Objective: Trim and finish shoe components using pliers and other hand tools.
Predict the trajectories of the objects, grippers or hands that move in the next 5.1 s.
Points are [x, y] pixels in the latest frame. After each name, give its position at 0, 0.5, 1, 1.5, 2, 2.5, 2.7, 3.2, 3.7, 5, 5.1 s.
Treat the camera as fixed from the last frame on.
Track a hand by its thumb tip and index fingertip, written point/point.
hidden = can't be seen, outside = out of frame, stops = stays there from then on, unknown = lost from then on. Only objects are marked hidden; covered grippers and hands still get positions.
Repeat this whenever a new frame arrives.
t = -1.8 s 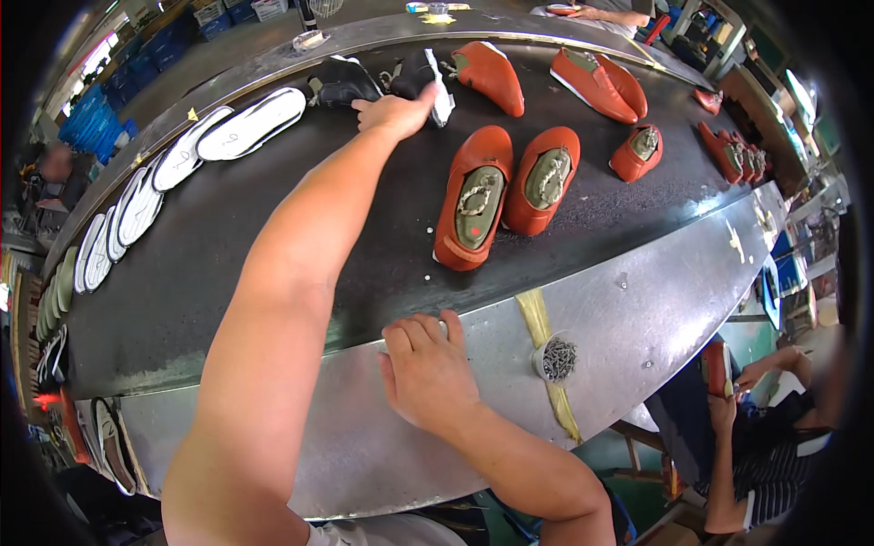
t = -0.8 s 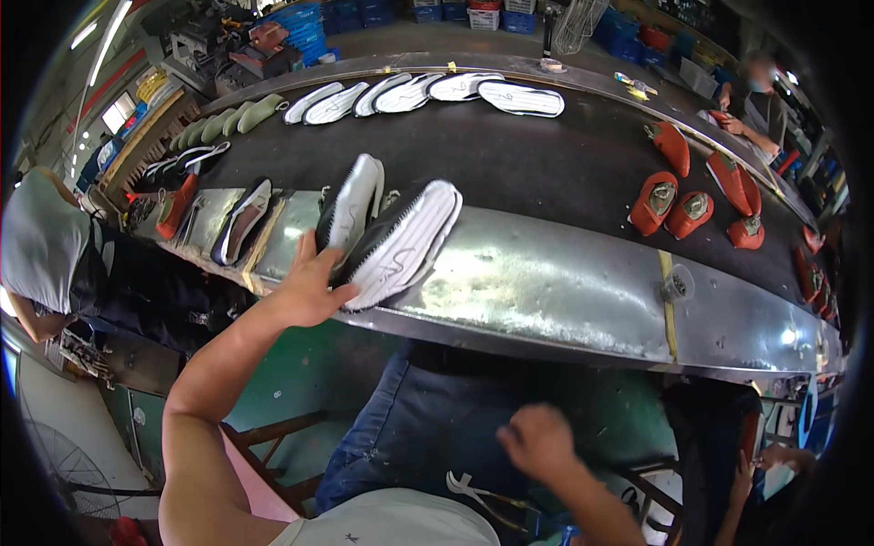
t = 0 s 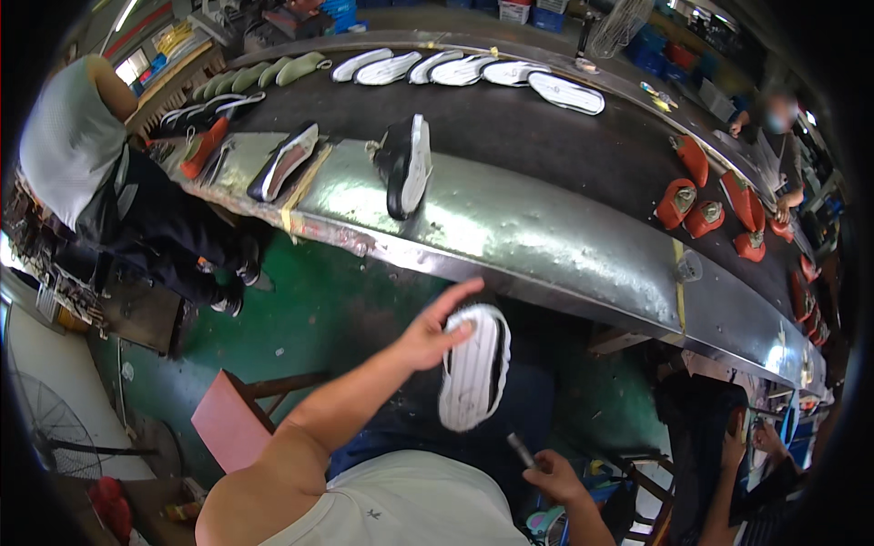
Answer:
black leather shoe with white underside: [474, 366] [467, 404] [476, 400] [473, 394] [495, 407] [486, 434] [490, 436] [498, 422] [494, 412] [496, 381] [492, 386]
metal pliers with yellowish handles: [527, 457] [514, 416] [528, 413] [508, 388] [553, 384] [537, 475] [541, 472] [551, 449] [555, 386] [541, 365] [554, 367]
left hand: [472, 327]/[476, 282] [480, 371]/[493, 341] [488, 364]/[503, 340] [489, 356]/[498, 334] [483, 432]/[509, 411] [466, 466]/[494, 449] [470, 463]/[501, 444] [490, 460]/[515, 423] [491, 452]/[504, 372] [469, 375]/[475, 343] [471, 354]/[475, 344]
right hand: [524, 475]/[533, 461] [500, 450]/[497, 438] [518, 447]/[507, 433] [499, 413]/[506, 398] [520, 406]/[530, 388] [499, 450]/[516, 437] [503, 450]/[518, 434] [510, 438]/[527, 422] [530, 403]/[531, 408] [516, 385]/[511, 369] [520, 368]/[530, 365]

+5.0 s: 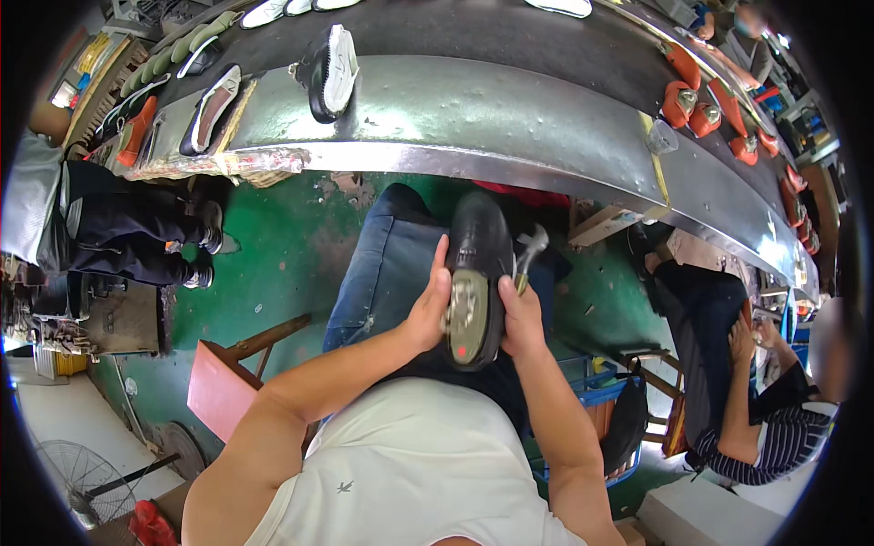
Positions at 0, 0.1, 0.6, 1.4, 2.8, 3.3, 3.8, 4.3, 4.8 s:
black leather shoe with white underside: [477, 280] [475, 288] [459, 290] [536, 299] [482, 294] [487, 299] stops
metal pliers with yellowish handles: [526, 261] [540, 262] [492, 250] [561, 232] [493, 314] [517, 299] [530, 307] [518, 273] [502, 299]
left hand: [444, 277]/[447, 242] [444, 255]/[449, 246] [440, 253]/[457, 264] [545, 358]/[547, 268] [472, 288]/[473, 267] [478, 299]/[477, 257] [479, 297]/[498, 266] [480, 299]/[504, 281] [479, 309]/[463, 267]
right hand: [500, 282]/[492, 267] [503, 264]/[514, 261] [475, 256]/[482, 270] [534, 259]/[531, 251] [493, 339]/[497, 331] [513, 326]/[509, 327] [529, 327]/[520, 332] [524, 289]/[525, 306] [509, 320]/[516, 321]

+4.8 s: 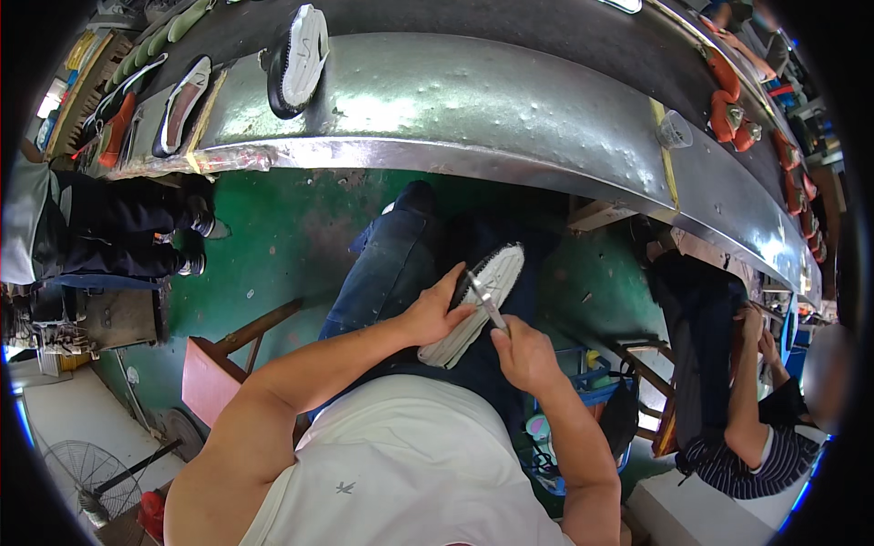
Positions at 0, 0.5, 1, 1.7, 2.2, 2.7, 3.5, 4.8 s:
black leather shoe with white underside: [474, 304] [470, 298] [473, 277] [464, 318] [475, 316] [467, 309] [480, 302] [470, 311]
metal pliers with yellowish handles: [489, 306] [459, 333] [538, 324] [501, 331] [485, 346] [473, 337] [499, 334] [570, 234]
left hand: [466, 311]/[451, 264] [445, 334]/[442, 277] [408, 225]/[477, 238] [458, 307]/[463, 289] [433, 349]/[451, 293] [436, 296]/[448, 288] [460, 326]/[478, 293] [486, 316]/[469, 264]
right hand: [494, 330]/[503, 328] [469, 356]/[484, 353] [539, 334]/[516, 339] [493, 360]/[504, 349] [507, 375]/[510, 335] [489, 369]/[491, 354] [505, 355]/[511, 334] [568, 272]/[580, 254]

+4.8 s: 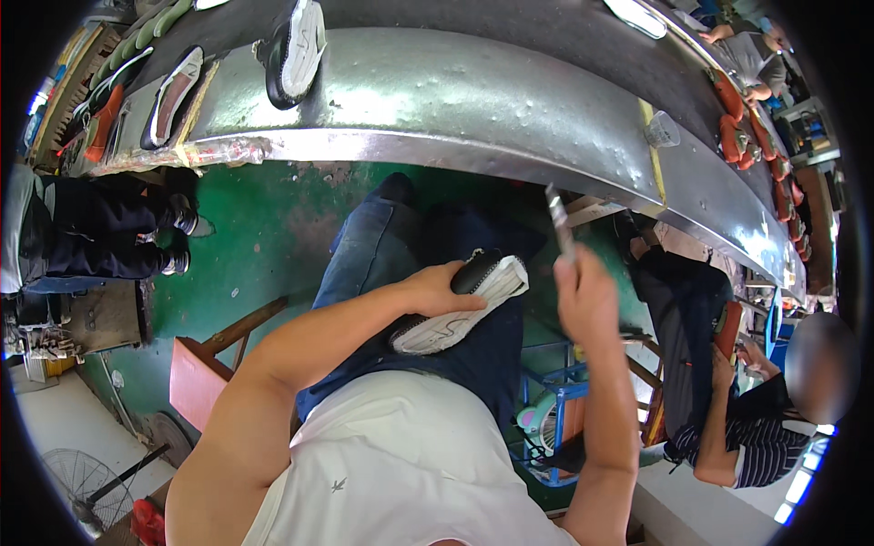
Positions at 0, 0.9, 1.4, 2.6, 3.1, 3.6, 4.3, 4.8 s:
black leather shoe with white underside: [462, 304] [446, 276] [442, 285] [449, 258] [640, 75] [650, 53] stops
black leather shoe with white underside: [294, 53] [294, 53] [294, 53] [294, 53] [297, 45] [492, 77] [492, 85] [475, 94]
metal pliers with yellowish handles: [561, 228] [577, 124] stops
black leather shoe with white underside: hidden hidden hidden outside outside outside outside [392, 12]
left hand: [478, 310]/[459, 259] [412, 303]/[416, 220] [443, 262]/[423, 252] [418, 300]/[444, 263] [296, 74]/[252, 61] [445, 98]/[459, 50] outside [347, 15]/[320, 26]
right hand: [560, 264]/[571, 247] [468, 267]/[470, 237] [469, 258]/[448, 259] [427, 376]/[487, 285] [657, 72]/[641, 68] [569, 63]/[572, 53] [561, 70]/[556, 66] [564, 66]/[563, 66]

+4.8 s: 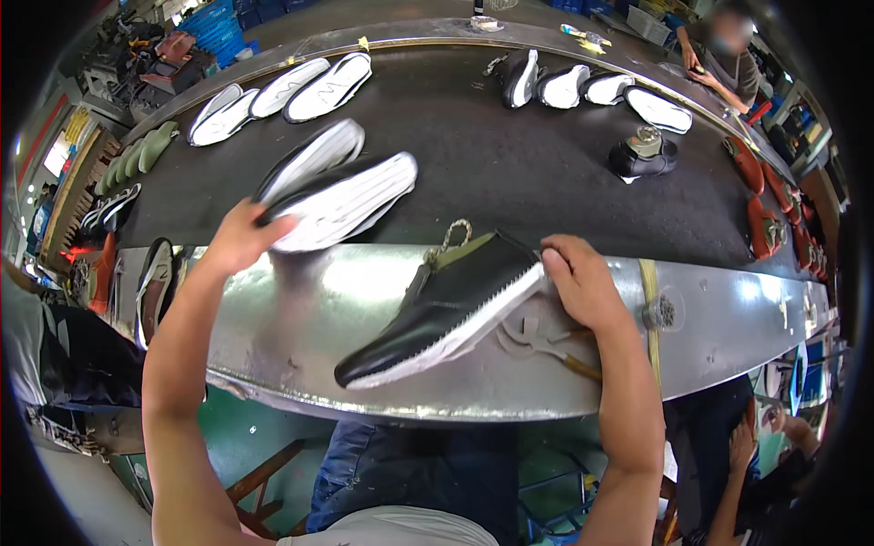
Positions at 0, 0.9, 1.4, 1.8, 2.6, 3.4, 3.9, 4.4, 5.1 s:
black leather shoe with white underside: [444, 311] [425, 343] [412, 508] [406, 498] [408, 484] [431, 510] [435, 507] [428, 514] [429, 511]
metal pliers with yellowish handles: [546, 347] [550, 462] [474, 500] [440, 506] [453, 495] [445, 532] outside stops
black leather shoe with white underside: [309, 162] [207, 271] stops
black leather shoe with white underside: [341, 203] [246, 302] stops
left hand: [290, 222]/[272, 226] [512, 336]/[530, 256] [413, 488]/[415, 452] [399, 477]/[409, 440] [404, 460]/[406, 426] [398, 496]/[415, 468] [439, 537]/[427, 496] outside/[427, 524] [438, 545]/[426, 520]
right hand: [547, 258]/[548, 246] [532, 494]/[540, 471] [461, 522]/[468, 510] [438, 533]/[434, 518] [454, 520]/[455, 497] [458, 501]/[431, 506] [466, 509]/[473, 493] [441, 532]/[444, 522] [442, 528]/[442, 496]

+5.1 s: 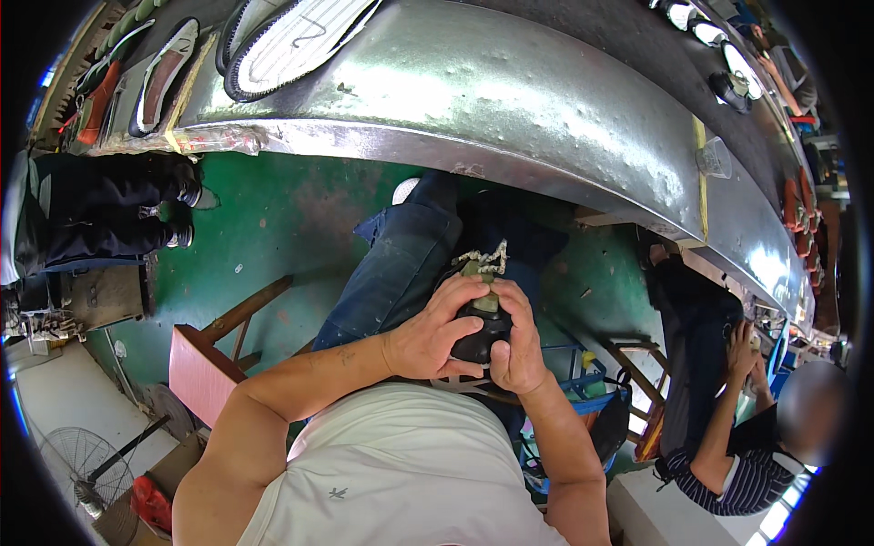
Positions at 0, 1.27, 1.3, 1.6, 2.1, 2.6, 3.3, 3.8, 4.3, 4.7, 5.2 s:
black leather shoe with white underside: [481, 317] [465, 299] [465, 300] [466, 314] [478, 334] [476, 318] [477, 317] [495, 326] [471, 323] [472, 321] [483, 327]
metal pliers with yellowish handles: [471, 388] [520, 381] [526, 380] [500, 339] [494, 350] [506, 337] [512, 336] [553, 362] [521, 356] [508, 342] [529, 349]
left hand: [479, 374]/[483, 323] [462, 275]/[467, 267] [457, 278]/[467, 269] [444, 323]/[485, 290] [458, 321]/[478, 308] [461, 309]/[472, 280] [452, 332]/[453, 284] [481, 340]/[482, 264] [461, 331]/[476, 288] [468, 295]/[457, 296] [486, 311]/[465, 306]
right hand: [495, 342]/[501, 295] [511, 419]/[524, 389] [512, 417]/[524, 390] [500, 363]/[514, 352] [517, 386]/[524, 367] [508, 371]/[517, 350] [512, 359]/[514, 349] [537, 380]/[530, 369] [510, 384]/[514, 376] [504, 371]/[510, 365] [524, 364]/[528, 374]

